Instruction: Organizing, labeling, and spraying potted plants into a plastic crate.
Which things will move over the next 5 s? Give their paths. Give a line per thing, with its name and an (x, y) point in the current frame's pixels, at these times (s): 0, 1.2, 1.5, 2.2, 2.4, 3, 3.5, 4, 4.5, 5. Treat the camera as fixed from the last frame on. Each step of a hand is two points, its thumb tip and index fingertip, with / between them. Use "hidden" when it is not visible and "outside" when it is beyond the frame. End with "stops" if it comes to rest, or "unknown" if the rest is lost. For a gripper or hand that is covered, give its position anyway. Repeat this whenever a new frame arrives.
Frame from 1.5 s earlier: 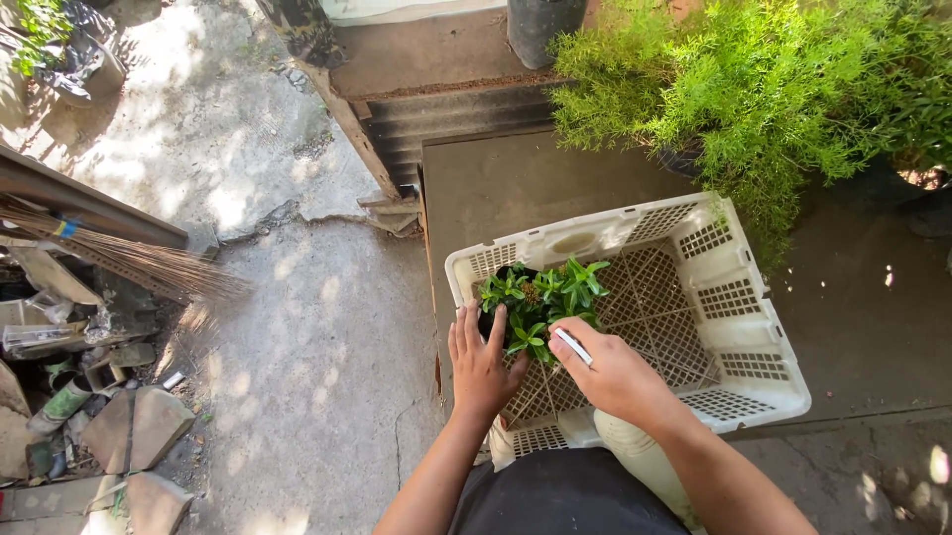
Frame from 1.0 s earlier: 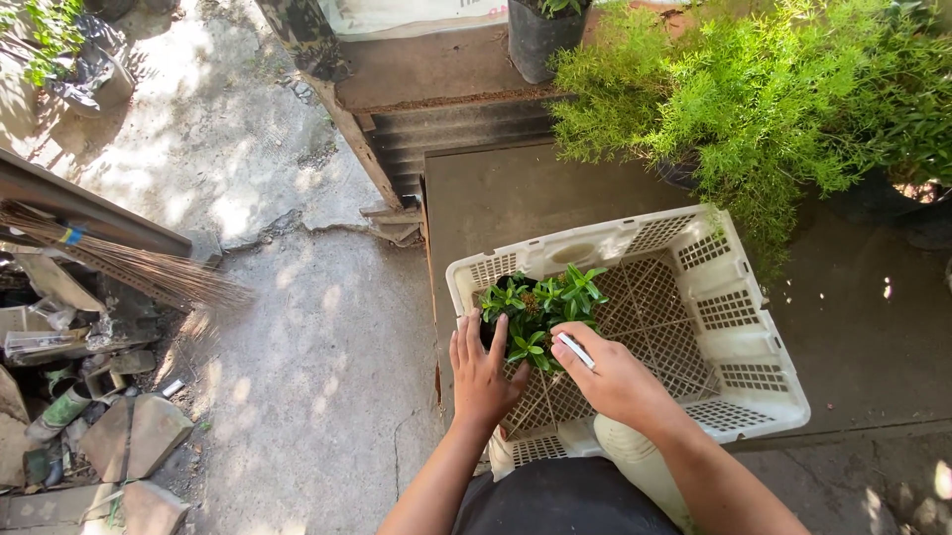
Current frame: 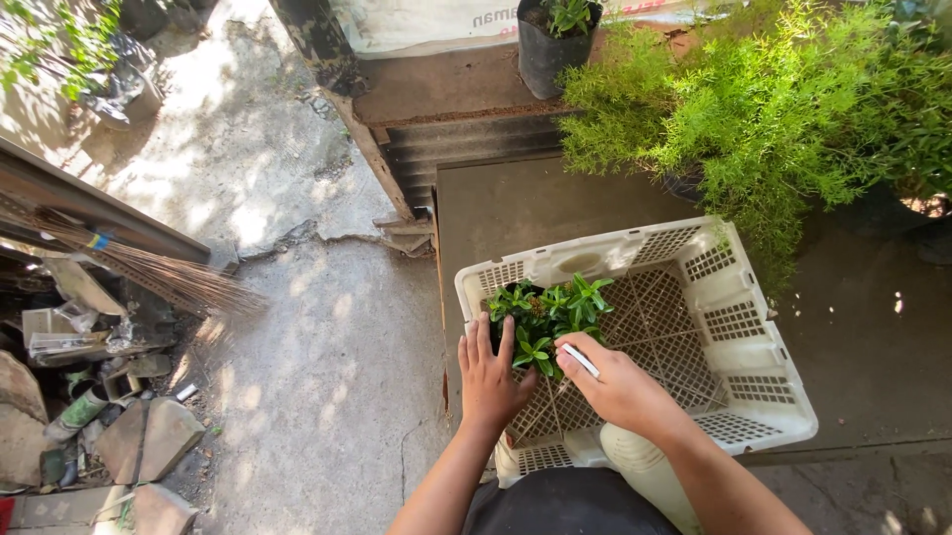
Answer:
white spray bottle with pink trigger: (635, 449) (645, 412) (645, 419) (660, 446) (673, 476) outside (463, 526) (464, 509) outside outside
left hand: (529, 370)/(504, 317) (513, 359)/(474, 315) (516, 352)/(479, 311) (510, 345)/(476, 309) (510, 350)/(481, 314) (494, 377)/(468, 335) (478, 399)/(454, 341) (479, 401)/(452, 342) (476, 393)/(451, 338) (468, 387)/(428, 354)
right hand: (562, 356)/(560, 347) (566, 366)/(558, 356) (567, 364)/(561, 354) (566, 382)/(562, 363) (577, 398)/(568, 376) (545, 398)/(542, 394) (510, 393)/(508, 387) (503, 395)/(504, 391) (504, 411)/(504, 403) (896, 515)/(874, 457)

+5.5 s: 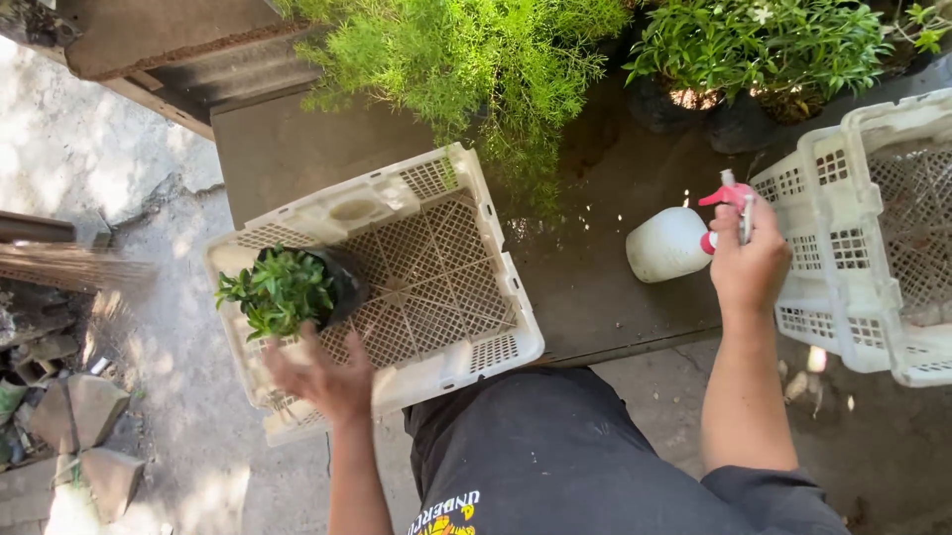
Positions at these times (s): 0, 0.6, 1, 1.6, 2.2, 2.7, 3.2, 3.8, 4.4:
white spray bottle with pink trigger: (681, 241) (692, 183) stops
feathery potted asparagus fern: (476, 59) (476, 59) (476, 59) (476, 59) (497, 65) (508, 72) (493, 69) (477, 48) (433, 142)
left hand: (350, 332)/(309, 319) (393, 316)/(386, 305) (411, 155)/(409, 147) (444, 118)/(444, 112) (418, 76)/(433, 82) (366, 81)/(388, 84) (418, 40)/(436, 43) (366, 106)/(393, 107) (405, 215)/(406, 207)
right hand: (719, 206)/(733, 187) (702, 219)/(739, 190) (595, 119)/(594, 109) (587, 78)/(584, 78) (600, 84)/(591, 89) (584, 99)/(581, 93) (582, 95)/(576, 105) (561, 83)/(545, 79) (578, 122)/(557, 128)

